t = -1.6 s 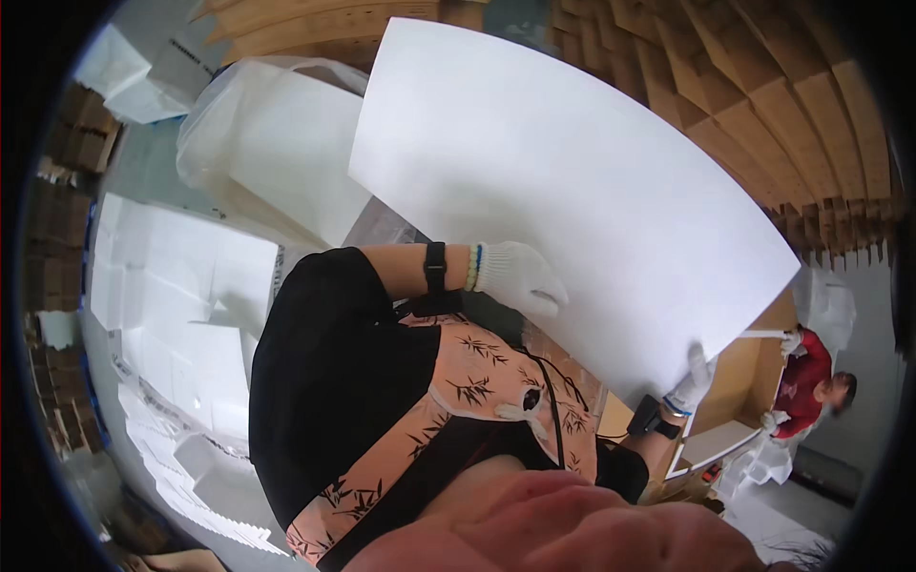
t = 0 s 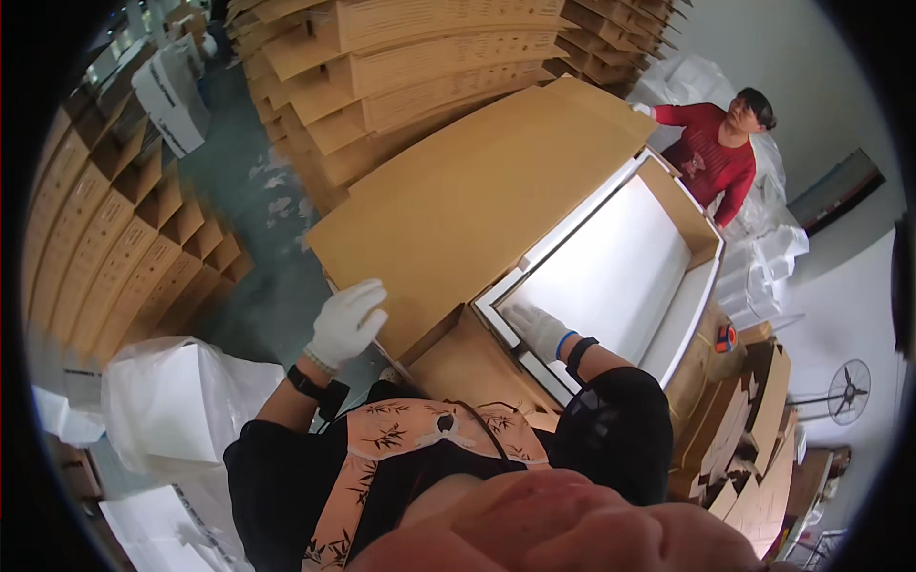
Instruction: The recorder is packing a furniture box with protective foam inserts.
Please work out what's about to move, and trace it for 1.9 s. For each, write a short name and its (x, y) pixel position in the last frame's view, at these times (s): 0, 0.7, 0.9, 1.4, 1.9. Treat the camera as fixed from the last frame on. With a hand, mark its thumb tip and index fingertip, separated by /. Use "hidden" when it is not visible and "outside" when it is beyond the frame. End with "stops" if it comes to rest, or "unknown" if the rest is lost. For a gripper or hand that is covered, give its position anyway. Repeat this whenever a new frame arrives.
brown cardboard furniture box with lid: (551, 229) (603, 316) (591, 342) (584, 51) (584, 51)
left hand: (380, 314)/(380, 296) (340, 340)/(332, 319) (347, 358)/(344, 338) (318, 398)/(320, 380) (153, 478)/(149, 469)
right hand: (527, 344)/(506, 316) (636, 389)/(644, 370) (634, 446)/(644, 437) (561, 454)/(562, 448) (439, 331)/(445, 313)

